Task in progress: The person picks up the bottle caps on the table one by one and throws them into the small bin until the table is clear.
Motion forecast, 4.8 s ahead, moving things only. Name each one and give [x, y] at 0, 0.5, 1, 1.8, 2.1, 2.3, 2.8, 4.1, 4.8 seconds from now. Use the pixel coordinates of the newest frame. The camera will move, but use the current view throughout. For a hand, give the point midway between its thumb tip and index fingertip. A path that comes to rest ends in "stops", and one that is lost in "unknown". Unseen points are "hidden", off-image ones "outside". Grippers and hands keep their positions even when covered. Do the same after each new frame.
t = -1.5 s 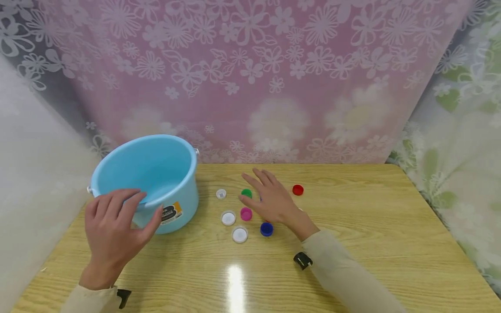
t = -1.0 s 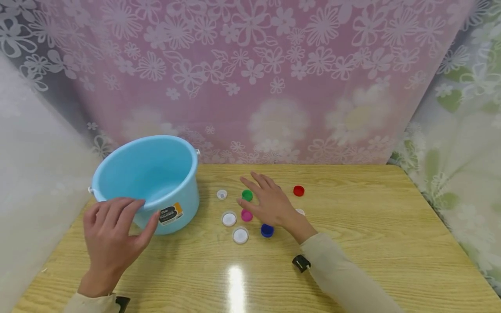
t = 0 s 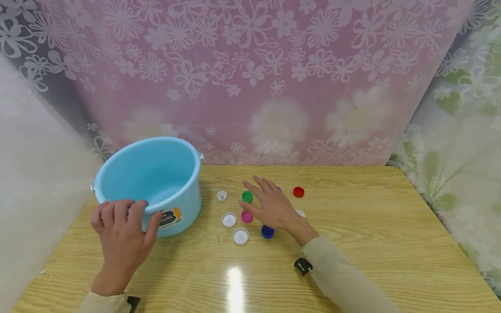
green bottle cap: [247, 197] [247, 197] [247, 197] [247, 197] [246, 196] [246, 196] [246, 197] [240, 178] [215, 154]
right hand: [248, 192] [252, 191] [249, 192] [249, 196] [249, 195] [247, 196] [248, 197] [243, 178] [218, 155]

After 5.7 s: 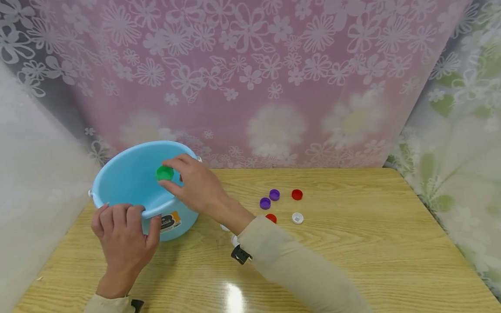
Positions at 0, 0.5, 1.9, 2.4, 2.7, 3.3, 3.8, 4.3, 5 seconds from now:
green bottle cap: [165, 174] [167, 180] [163, 202] stops
right hand: [168, 174] [170, 179] [172, 180] [196, 165] [236, 152] [287, 158] [302, 171] [300, 189] [301, 193]

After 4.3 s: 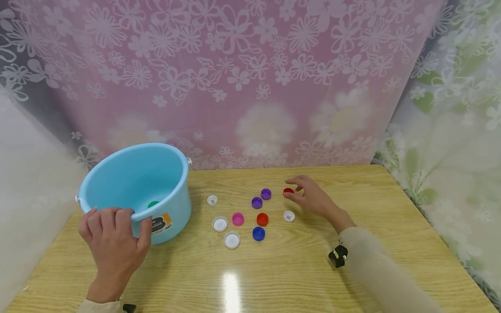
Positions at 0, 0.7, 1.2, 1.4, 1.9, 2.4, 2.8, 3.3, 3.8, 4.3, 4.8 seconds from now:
red bottle cap: [288, 192] [288, 192] [288, 192] [288, 192] [288, 193] [291, 186] [294, 181] [289, 172] [280, 168] [266, 166] [240, 167]
right hand: [290, 188] [292, 192] [293, 192] [293, 193] [293, 194] [295, 188] [299, 182] [293, 174] [284, 170] [270, 168] [245, 169]

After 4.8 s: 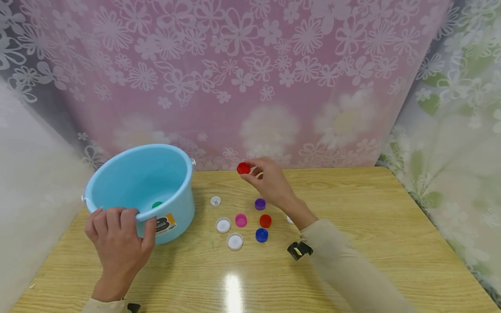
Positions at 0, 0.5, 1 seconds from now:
red bottle cap: [243, 169] [217, 174] [185, 180]
right hand: [248, 170] [221, 176] [191, 182]

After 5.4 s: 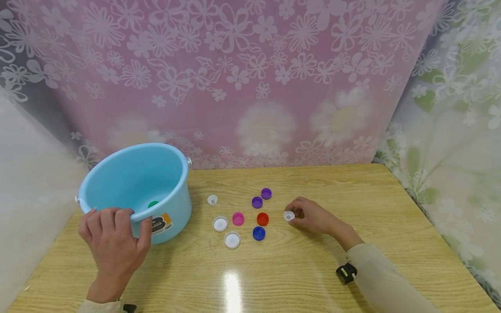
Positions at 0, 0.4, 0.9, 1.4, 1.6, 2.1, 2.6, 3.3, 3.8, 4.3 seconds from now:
small white bottle cap: [289, 216] [289, 216] [289, 216] [291, 207] [291, 200] [286, 184] [270, 173] [228, 170] [196, 170] [169, 180]
right hand: [293, 217] [293, 216] [294, 217] [295, 208] [295, 201] [290, 186] [274, 175] [232, 170] [200, 171] [174, 180]

